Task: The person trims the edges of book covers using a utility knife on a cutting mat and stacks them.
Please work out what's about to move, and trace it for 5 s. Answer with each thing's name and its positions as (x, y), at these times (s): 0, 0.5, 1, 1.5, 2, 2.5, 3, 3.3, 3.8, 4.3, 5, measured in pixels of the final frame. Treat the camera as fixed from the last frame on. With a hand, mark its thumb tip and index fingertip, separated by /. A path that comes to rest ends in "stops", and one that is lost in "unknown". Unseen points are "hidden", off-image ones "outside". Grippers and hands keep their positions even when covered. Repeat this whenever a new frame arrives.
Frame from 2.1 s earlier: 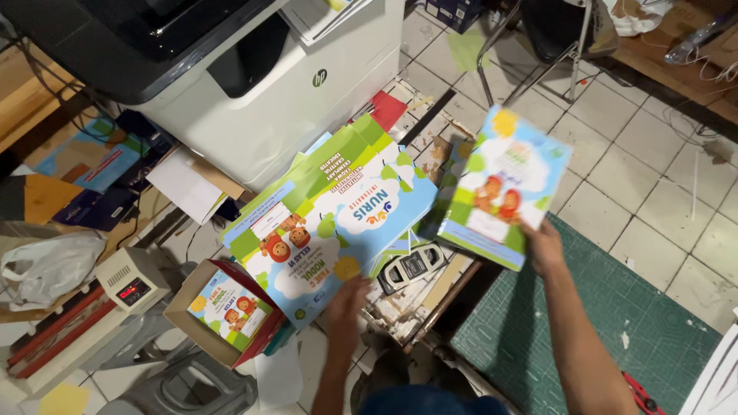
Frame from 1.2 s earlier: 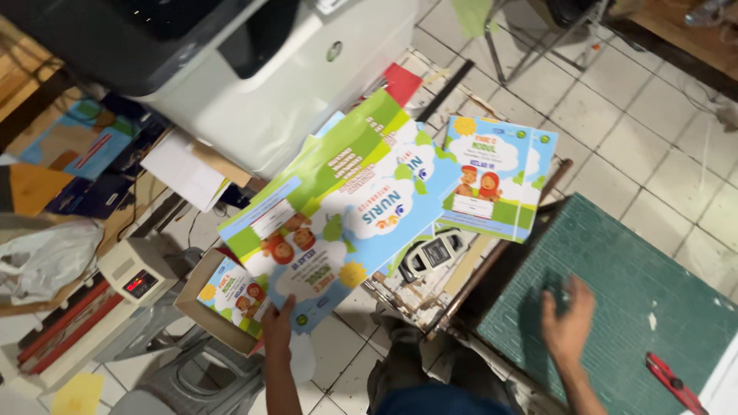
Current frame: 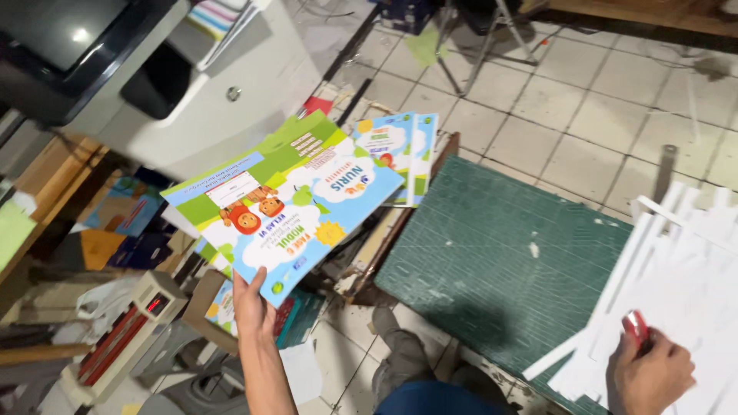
colorful Nuris module booklet: (283, 202) (505, 361) (492, 281) (516, 290) (495, 246) (480, 252) (475, 251) (475, 250) (480, 250) stops
red utility knife: (638, 332) (647, 364) stops
left hand: (263, 270)/(247, 250) (376, 389)/(389, 393) (397, 237)/(416, 241) (446, 276)/(434, 242) (450, 250)/(442, 229) (446, 251)/(440, 227) (446, 249)/(439, 223) (446, 248)/(440, 223) (453, 257)/(441, 219) (458, 295)/(459, 246) (466, 299)/(456, 249)
right hand: (624, 339)/(650, 341) (618, 329)/(551, 302) (600, 347)/(582, 334) (601, 384)/(616, 376) (486, 294)/(486, 278) (466, 281)/(494, 242) (461, 281)/(486, 240) (459, 280)/(486, 240) (462, 280)/(489, 241) (471, 275)/(488, 245) (488, 217)/(522, 201)

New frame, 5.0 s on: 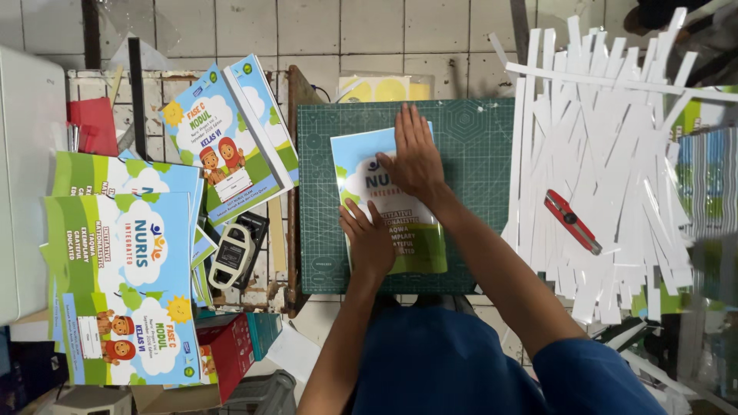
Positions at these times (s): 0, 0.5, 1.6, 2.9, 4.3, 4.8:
red utility knife: (572, 221) (572, 221) (572, 221) (572, 221) (459, 262) (448, 227)
left hand: (401, 242)/(365, 203) (389, 227)/(369, 202) (391, 232)/(370, 203) (426, 249)/(406, 173) (435, 240)/(418, 165) (421, 213)/(419, 167)
right hand: (376, 154)/(401, 114) (374, 162)/(405, 112) (396, 223)/(421, 184) (415, 296)/(413, 272) (457, 272)/(463, 264) (455, 236)/(454, 226)

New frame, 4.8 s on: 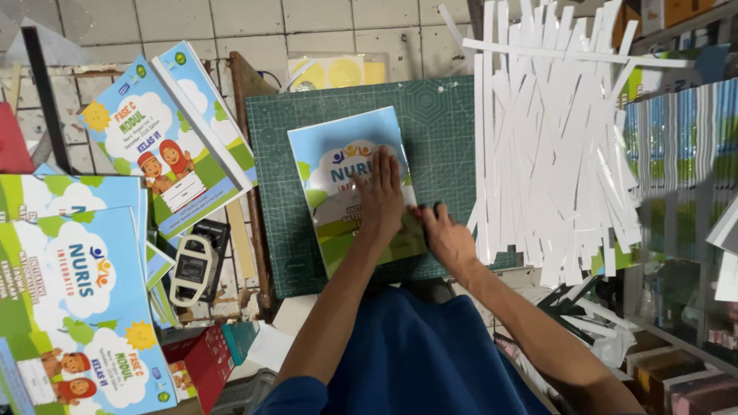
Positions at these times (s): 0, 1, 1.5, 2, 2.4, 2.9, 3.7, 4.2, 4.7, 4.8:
colorful Nuris module booklet: (356, 191) (361, 190) (366, 193) (369, 195) (367, 190) (369, 194) (373, 186) (371, 193) (369, 184) (367, 184)
red utility knife: (423, 216) (416, 163) (406, 137) (411, 119) (414, 104) (410, 126) (423, 89) (422, 115) (417, 126) (417, 147)
left hand: (395, 203)/(390, 157) (402, 222)/(387, 156) (408, 228)/(391, 158) (409, 227)/(392, 157) (410, 227)/(394, 156) (411, 215)/(396, 153) (414, 223)/(396, 155) (417, 229)/(400, 197) (424, 233)/(399, 192) (424, 232)/(400, 193)
right hand: (430, 223)/(428, 214) (413, 169)/(421, 164) (408, 142)/(414, 134) (409, 124)/(419, 118) (415, 114)/(422, 105) (413, 135)/(423, 125) (418, 90)/(433, 84) (420, 116)/(422, 107) (417, 132)/(420, 125) (420, 152)/(424, 147)

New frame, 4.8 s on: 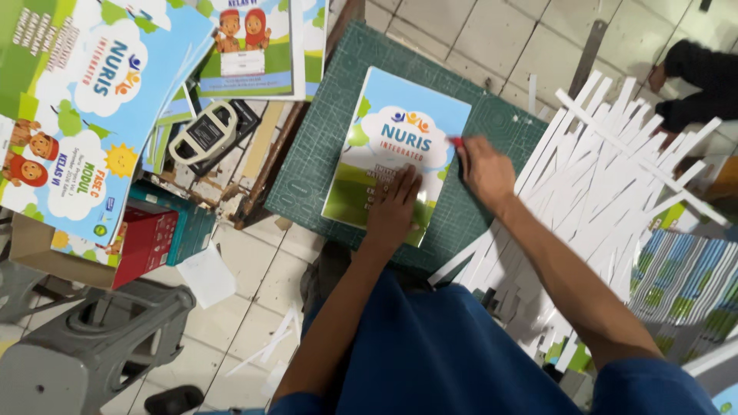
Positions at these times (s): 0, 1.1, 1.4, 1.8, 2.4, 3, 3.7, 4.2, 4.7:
colorful Nuris module booklet: (395, 156) (404, 158) (404, 156) (403, 158) (400, 161) (367, 184) (383, 175) (384, 165) (385, 164)
red utility knife: (460, 144) (440, 231) (439, 236) (436, 248) (479, 228) (508, 244) (476, 237) (427, 242) (427, 218)
left hand: (419, 229)/(420, 179) (402, 217)/(421, 176) (403, 222)/(421, 176) (403, 231)/(419, 175) (395, 260)/(415, 191) (356, 247)/(368, 225) (402, 232)/(400, 186) (407, 233)/(408, 183) (406, 234)/(401, 178)
right hand: (461, 150)/(466, 147) (441, 236)/(441, 226) (438, 244)/(440, 233) (436, 254)/(440, 244) (466, 236)/(473, 217) (439, 207)/(438, 201) (473, 250)/(484, 227) (424, 246)/(432, 238) (440, 232)/(439, 219)

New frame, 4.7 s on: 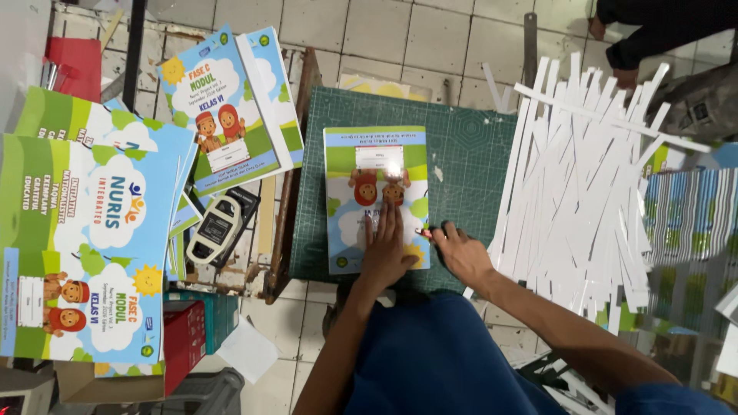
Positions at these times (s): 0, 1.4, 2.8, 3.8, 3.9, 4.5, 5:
colorful Nuris module booklet: (377, 198) (381, 193) (382, 170) (366, 179) (366, 180) (378, 248) (427, 237)
red utility knife: (431, 235) (434, 117) (425, 255) (490, 214) stops
left hand: (417, 256)/(396, 206) (423, 252)/(400, 200) (400, 234)/(400, 188) (349, 228)/(325, 204) (355, 240)/(329, 215) (383, 288)/(365, 260) (376, 294)/(369, 264)
right hand: (448, 245)/(443, 233) (435, 121)/(443, 112) (428, 266)/(422, 245) (455, 243)/(467, 221) (432, 244)/(445, 222) (449, 302)/(436, 301) (469, 266)/(479, 225)

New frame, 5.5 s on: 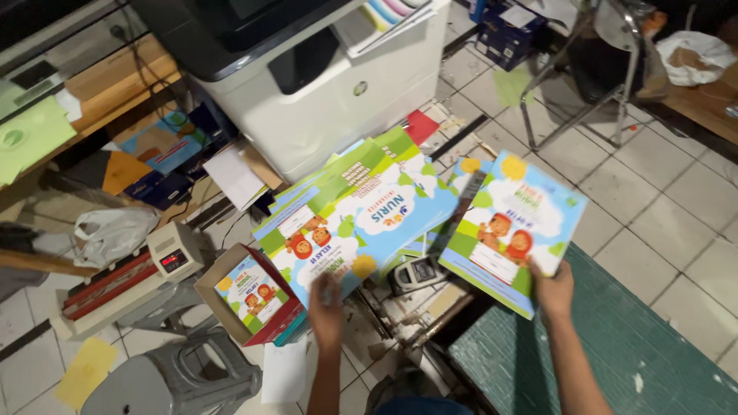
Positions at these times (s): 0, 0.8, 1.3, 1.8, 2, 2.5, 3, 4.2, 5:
colorful Nuris module booklet: (510, 233) (490, 226) (468, 207) stops
colorful Nuris module booklet: (352, 225) (315, 225) (483, 336) (603, 377) (587, 393) (572, 354) (564, 349) (564, 352) (558, 353)
left hand: (335, 286)/(326, 276) (255, 268)/(247, 253) (440, 373)/(456, 366) (498, 299)/(507, 315) (508, 285)/(521, 275) (516, 315)/(512, 286) (530, 311)/(534, 289) (540, 329)/(542, 291) (534, 330)/(535, 291)
right hand: (530, 265)/(556, 257) (478, 289)/(497, 262) (589, 330)/(553, 322) outside outside (605, 414)/(628, 386) (561, 374)/(565, 346) (551, 367)/(556, 342) (549, 364)/(553, 344)

